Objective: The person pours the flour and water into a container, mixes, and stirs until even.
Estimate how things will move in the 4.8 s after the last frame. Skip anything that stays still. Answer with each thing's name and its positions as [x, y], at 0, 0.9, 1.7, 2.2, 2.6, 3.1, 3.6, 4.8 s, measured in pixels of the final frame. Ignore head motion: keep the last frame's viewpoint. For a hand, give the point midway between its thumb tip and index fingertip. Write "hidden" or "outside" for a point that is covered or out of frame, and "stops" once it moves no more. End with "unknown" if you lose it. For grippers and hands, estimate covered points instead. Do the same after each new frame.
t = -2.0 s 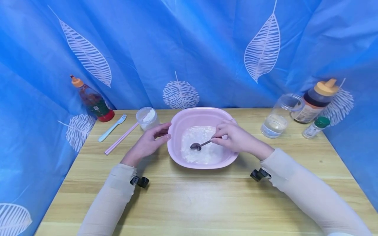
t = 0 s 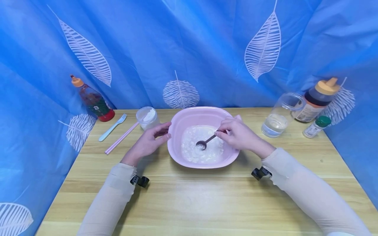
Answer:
small dark brown spoon: [208, 140] [205, 142] [209, 134] [210, 132] [216, 141] [204, 148] [213, 132] [199, 146]
right hand: [217, 136] [215, 137] [219, 131] [218, 130] [225, 137] [213, 146] [219, 132] [208, 147]

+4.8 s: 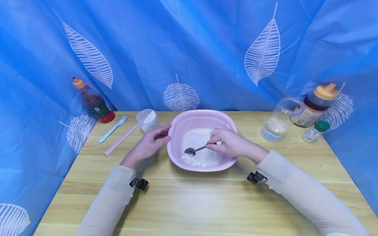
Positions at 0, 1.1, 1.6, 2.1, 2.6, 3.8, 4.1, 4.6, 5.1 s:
small dark brown spoon: [198, 149] [209, 144] [214, 138] [205, 138] [200, 150] [207, 132] [197, 137] [200, 151] [214, 147]
right hand: [208, 150] [219, 142] [222, 137] [213, 140] [210, 150] [213, 135] [204, 141] [210, 151] [222, 144]

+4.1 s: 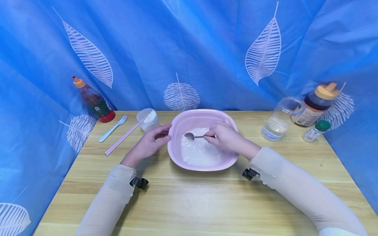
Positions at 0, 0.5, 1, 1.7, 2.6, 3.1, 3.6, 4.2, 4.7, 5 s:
small dark brown spoon: [197, 137] [201, 151] [214, 147] [221, 130] [195, 149] [206, 154] [198, 149] [202, 153] [201, 139] [205, 133]
right hand: [205, 140] [210, 150] [223, 143] [226, 131] [205, 151] [215, 153] [207, 150] [212, 153] [209, 142] [212, 137]

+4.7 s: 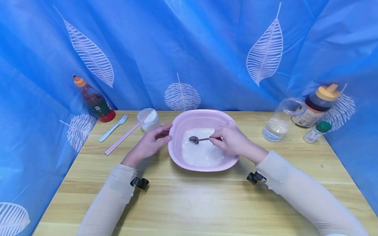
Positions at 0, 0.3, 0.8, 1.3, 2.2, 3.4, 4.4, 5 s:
small dark brown spoon: [202, 140] [206, 134] [200, 146] [201, 154] [209, 132] [214, 149] [209, 147] [210, 135]
right hand: [210, 142] [213, 138] [209, 148] [211, 153] [214, 136] [223, 145] [218, 143] [217, 137]

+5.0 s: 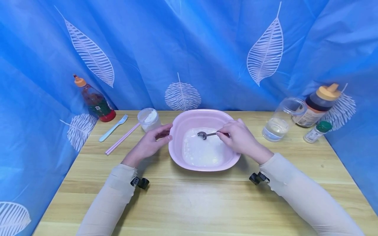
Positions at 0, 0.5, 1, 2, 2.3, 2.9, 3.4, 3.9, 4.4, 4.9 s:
small dark brown spoon: [210, 134] [200, 140] [200, 151] [198, 146] [205, 135] [208, 133] [196, 146] [202, 155] [201, 144] [209, 133]
right hand: [217, 136] [209, 143] [210, 150] [208, 147] [213, 139] [213, 137] [205, 147] [211, 152] [211, 144] [216, 136]

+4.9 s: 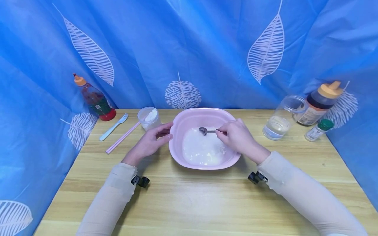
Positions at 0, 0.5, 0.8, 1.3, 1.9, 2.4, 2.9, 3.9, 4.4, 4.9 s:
small dark brown spoon: [210, 132] [202, 136] [197, 143] [208, 153] [215, 142] [203, 149] [198, 147] [203, 148] [209, 147] [202, 150]
right hand: [216, 135] [209, 140] [206, 145] [218, 148] [224, 140] [213, 147] [208, 144] [212, 148] [220, 146] [213, 150]

